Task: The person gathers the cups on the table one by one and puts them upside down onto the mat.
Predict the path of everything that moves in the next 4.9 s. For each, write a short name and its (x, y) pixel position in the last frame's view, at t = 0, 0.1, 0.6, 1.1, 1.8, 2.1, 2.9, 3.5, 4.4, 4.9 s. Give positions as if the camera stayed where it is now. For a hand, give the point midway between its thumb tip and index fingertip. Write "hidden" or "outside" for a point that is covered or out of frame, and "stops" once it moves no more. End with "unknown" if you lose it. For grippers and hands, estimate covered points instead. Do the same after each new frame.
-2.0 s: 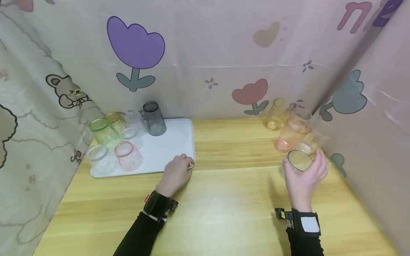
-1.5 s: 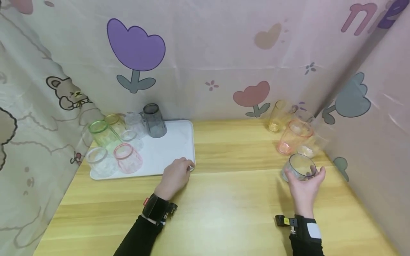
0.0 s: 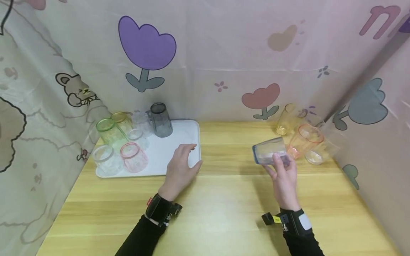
short blue glass: (270, 151) (261, 148) (215, 145) (200, 138) (189, 140) (183, 136) (168, 129) (164, 134) (159, 136) (159, 136)
left hand: (201, 155) (200, 152) (200, 149) (190, 146) (188, 146) (180, 141) (169, 126) (165, 131) (161, 132) (160, 131)
right hand: (282, 153) (273, 150) (227, 141) (209, 133) (200, 139) (204, 138) (202, 162) (201, 165) (202, 163) (203, 157)

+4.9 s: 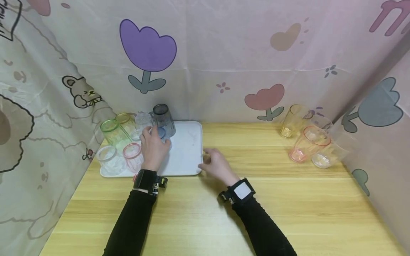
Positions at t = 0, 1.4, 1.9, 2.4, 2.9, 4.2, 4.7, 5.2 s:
tall pink glass: (309, 144) (309, 144) (311, 141) (311, 141) (311, 141) (258, 127) (230, 131) (213, 138)
left hand: (162, 132) (205, 160) (207, 168) (206, 168) (205, 168) (205, 156) (205, 149) (208, 149)
right hand: (204, 159) (322, 133) (324, 140) (320, 142) (320, 143) (273, 125) (244, 128) (228, 132)

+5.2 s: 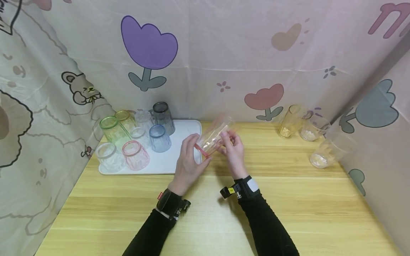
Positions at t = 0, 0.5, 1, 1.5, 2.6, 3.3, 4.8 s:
tall pink glass: (213, 137) (210, 139) (199, 134) (179, 134) (159, 147) (158, 150) (156, 152)
left hand: (208, 148) (206, 147) (198, 141) (182, 133) (161, 135) (158, 139) (205, 152)
right hand: (227, 131) (222, 133) (221, 133) (206, 153) (202, 163) (202, 163) (277, 121)

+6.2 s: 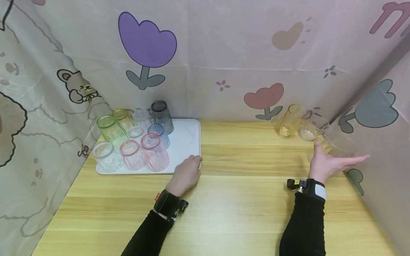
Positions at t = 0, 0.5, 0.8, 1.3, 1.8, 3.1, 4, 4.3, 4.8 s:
tall clear glass: (332, 148) (332, 148) (333, 149) (315, 142) (296, 133) (228, 134) (212, 142) (207, 139) (191, 126)
left hand: (202, 167) (202, 167) (202, 167) (202, 167) (202, 167) (205, 150) (208, 148) (204, 144) (196, 121)
right hand: (351, 149) (347, 151) (345, 149) (329, 141) (309, 133) (240, 131) (219, 138) (221, 138) (209, 151)

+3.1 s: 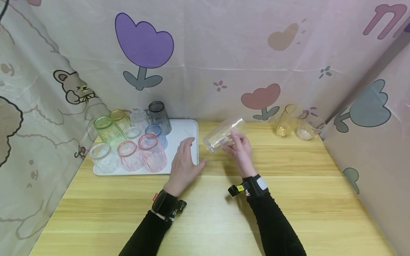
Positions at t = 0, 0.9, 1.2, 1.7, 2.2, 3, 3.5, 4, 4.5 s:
tall clear glass: (224, 134) (209, 142) (204, 140) (187, 126) (185, 112) stops
left hand: (203, 150) (205, 149) (201, 144) (193, 121) (188, 109) (185, 112) (184, 110) (183, 109) (190, 110)
right hand: (237, 131) (216, 138) (218, 138) (206, 151) (200, 162) (201, 164) (200, 165) (200, 165) (204, 159)

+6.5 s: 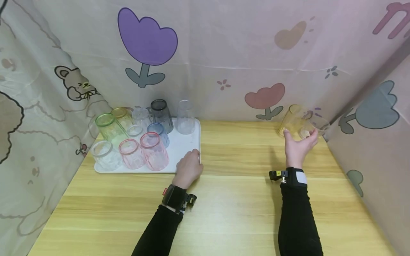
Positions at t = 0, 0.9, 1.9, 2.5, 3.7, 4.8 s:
tall yellow glass mug: (292, 119) (293, 118) (286, 118) (266, 116) (223, 133) (214, 136)
left hand: (202, 161) (202, 161) (202, 162) (202, 162) (211, 142) (209, 140)
right hand: (309, 128) (304, 119) (299, 118) (278, 118) (235, 131) (223, 135)

